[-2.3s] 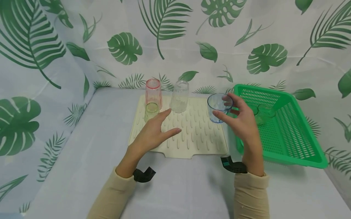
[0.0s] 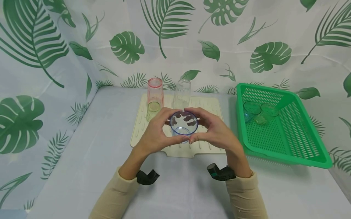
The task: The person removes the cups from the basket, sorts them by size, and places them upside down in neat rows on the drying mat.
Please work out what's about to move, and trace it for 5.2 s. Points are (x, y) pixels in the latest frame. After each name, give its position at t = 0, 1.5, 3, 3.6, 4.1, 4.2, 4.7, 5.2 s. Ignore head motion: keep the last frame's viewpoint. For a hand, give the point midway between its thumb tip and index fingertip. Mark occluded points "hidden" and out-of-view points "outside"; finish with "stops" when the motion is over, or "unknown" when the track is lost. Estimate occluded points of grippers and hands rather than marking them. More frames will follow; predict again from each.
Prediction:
clear blue cup: (184, 124) (189, 115) (185, 114) (183, 116) stops
left hand: (191, 125) (185, 122) (164, 108) (154, 118) (148, 132) (148, 134) (146, 138) (144, 139)
right hand: (191, 125) (201, 112) (193, 109) (192, 111) stops

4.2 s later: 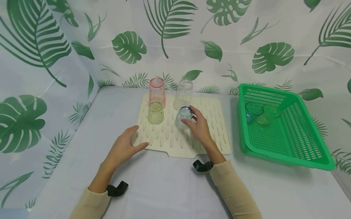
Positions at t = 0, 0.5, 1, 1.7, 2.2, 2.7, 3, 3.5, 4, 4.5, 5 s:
right hand: (192, 112) (192, 113) (192, 113) (204, 103) (221, 97) (237, 95) (244, 94) (250, 95) (255, 94) (252, 95) (257, 97)

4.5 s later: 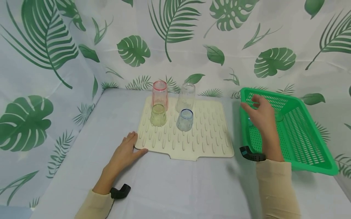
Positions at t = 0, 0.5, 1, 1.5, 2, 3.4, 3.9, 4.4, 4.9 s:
clear blue cup: (251, 120) (251, 120) (251, 120) (251, 120) (254, 116) (255, 118) (258, 111) (262, 102) (255, 96)
right hand: (254, 99) (259, 101) (260, 106) (260, 109) (261, 110) (262, 115) (268, 105) (272, 96) (263, 91)

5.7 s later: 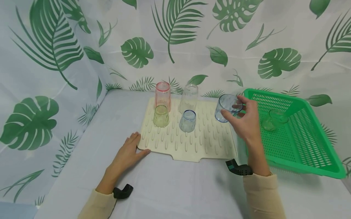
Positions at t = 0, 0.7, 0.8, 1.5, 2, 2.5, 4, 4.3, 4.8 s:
clear blue cup: (228, 108) (213, 114) (211, 114) (199, 118) (195, 121) (191, 125) (182, 133) (180, 135) (178, 135)
left hand: (151, 142) (150, 142) (151, 141) (157, 136) (176, 128) (186, 129) (188, 134) stops
right hand: (236, 103) (221, 110) (219, 111) (207, 116) (203, 119) (198, 123) (190, 132) (189, 133) (182, 137)

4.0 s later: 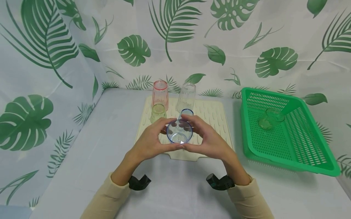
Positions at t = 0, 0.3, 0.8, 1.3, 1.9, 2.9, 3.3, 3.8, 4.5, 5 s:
clear blue cup: (179, 133) (178, 134) (176, 134) (174, 133) (176, 126) (185, 126) (185, 126) (186, 126) (189, 122) (190, 119)
left hand: (186, 133) (185, 135) (184, 135) (181, 133) (176, 128) (182, 133) (182, 135) (172, 131) (160, 139) (155, 140)
right hand: (188, 131) (186, 133) (180, 136) (175, 141) (187, 132) (197, 124) (198, 123) (198, 121) (202, 117) (203, 114)

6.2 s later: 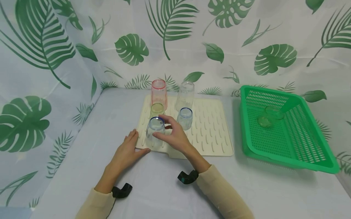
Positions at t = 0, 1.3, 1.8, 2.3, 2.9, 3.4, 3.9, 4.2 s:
right hand: (162, 125) (160, 129) (162, 125) (168, 120) (183, 111) (199, 105) (214, 101) (224, 98)

